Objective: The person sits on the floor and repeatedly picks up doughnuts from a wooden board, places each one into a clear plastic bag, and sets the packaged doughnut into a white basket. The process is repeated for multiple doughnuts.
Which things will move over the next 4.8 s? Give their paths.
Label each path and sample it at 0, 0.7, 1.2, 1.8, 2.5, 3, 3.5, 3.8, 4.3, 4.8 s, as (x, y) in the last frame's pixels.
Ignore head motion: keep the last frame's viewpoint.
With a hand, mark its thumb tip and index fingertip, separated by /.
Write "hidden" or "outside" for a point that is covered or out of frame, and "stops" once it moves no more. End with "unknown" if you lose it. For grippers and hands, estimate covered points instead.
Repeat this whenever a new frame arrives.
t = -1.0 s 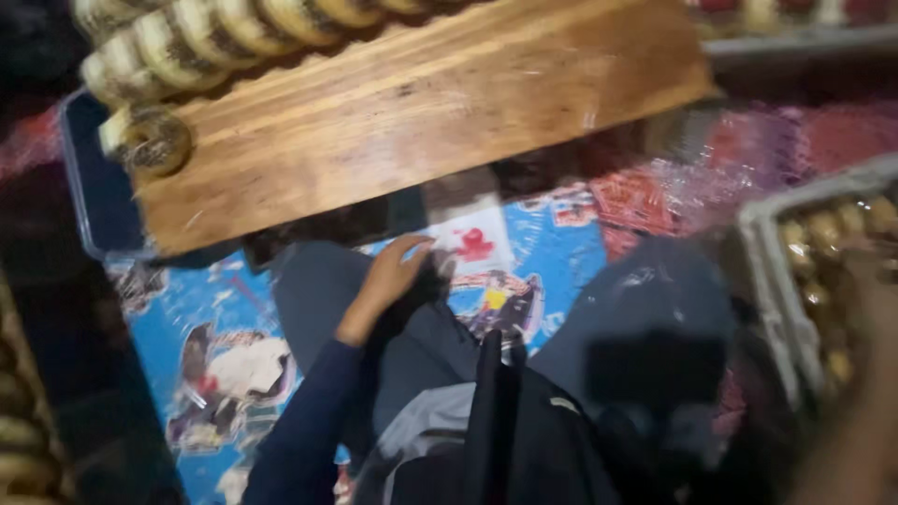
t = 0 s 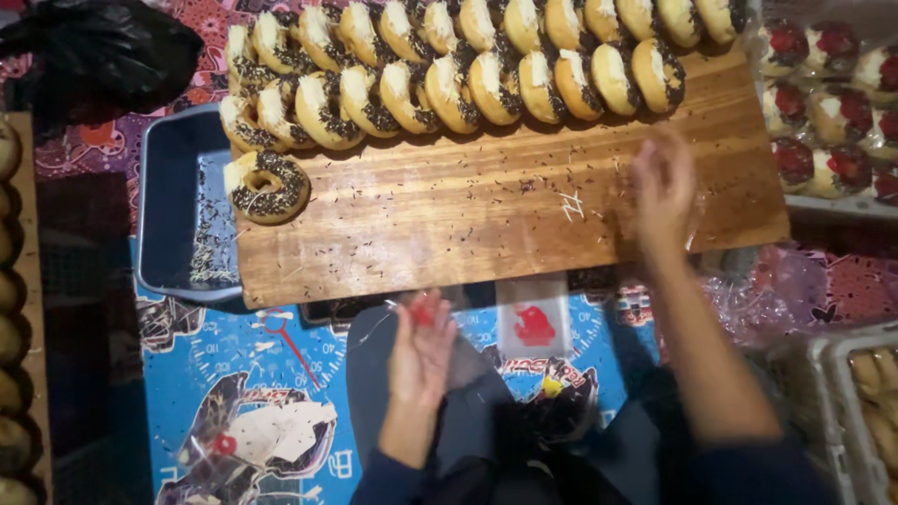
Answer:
chocolate sprinkle doughnut: (657, 76) (681, 208) (629, 386) (629, 359) (603, 393) (618, 504) (552, 488) (412, 385) (553, 311) (636, 293)
clear plastic bag with red logo: (415, 317) (426, 317) (514, 313) (599, 326) (586, 366) (606, 483) (550, 480) (414, 386) (552, 314) (636, 294)
left hand: (406, 314)/(434, 300) (397, 323)/(429, 298) (488, 335)/(517, 304) (617, 370)/(603, 334) (574, 393)/(543, 352) outside (511, 471)/(535, 444) (379, 449)/(379, 446) (489, 384)/(479, 351) (519, 340)/(502, 297)
right hand: (627, 166)/(659, 145) (648, 232)/(768, 217) (625, 437)/(804, 389) (658, 437)/(763, 360) (651, 414)/(643, 396) (685, 492)/(684, 451) (584, 466)/(560, 446) (454, 412)/(453, 401) (570, 331)/(574, 310) (522, 293)/(517, 272)

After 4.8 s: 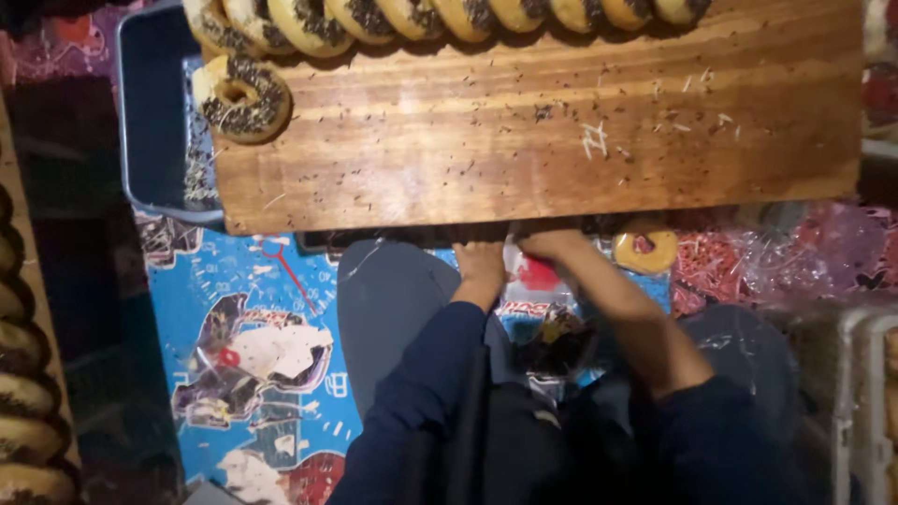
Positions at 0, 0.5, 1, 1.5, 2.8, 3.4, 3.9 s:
chocolate sprinkle doughnut: (243, 98) (243, 98) (243, 98) (243, 98) (243, 98) (364, 152) (484, 317)
clear plastic bag with red logo: (536, 264) (534, 271) (530, 259) (583, 303) (177, 310) (201, 296) (379, 252)
left hand: (511, 282)/(498, 237) (517, 281)/(503, 235) (515, 273)/(501, 231) (555, 279)/(560, 268) (166, 323)/(185, 292) (171, 322)/(214, 300) (358, 260)/(374, 239)
right hand: (518, 233)/(516, 211) (511, 241)/(508, 211) (530, 234)/(534, 232) (670, 309)/(670, 288) (222, 260)/(227, 203) (351, 211)/(394, 112) (471, 363)/(590, 315)

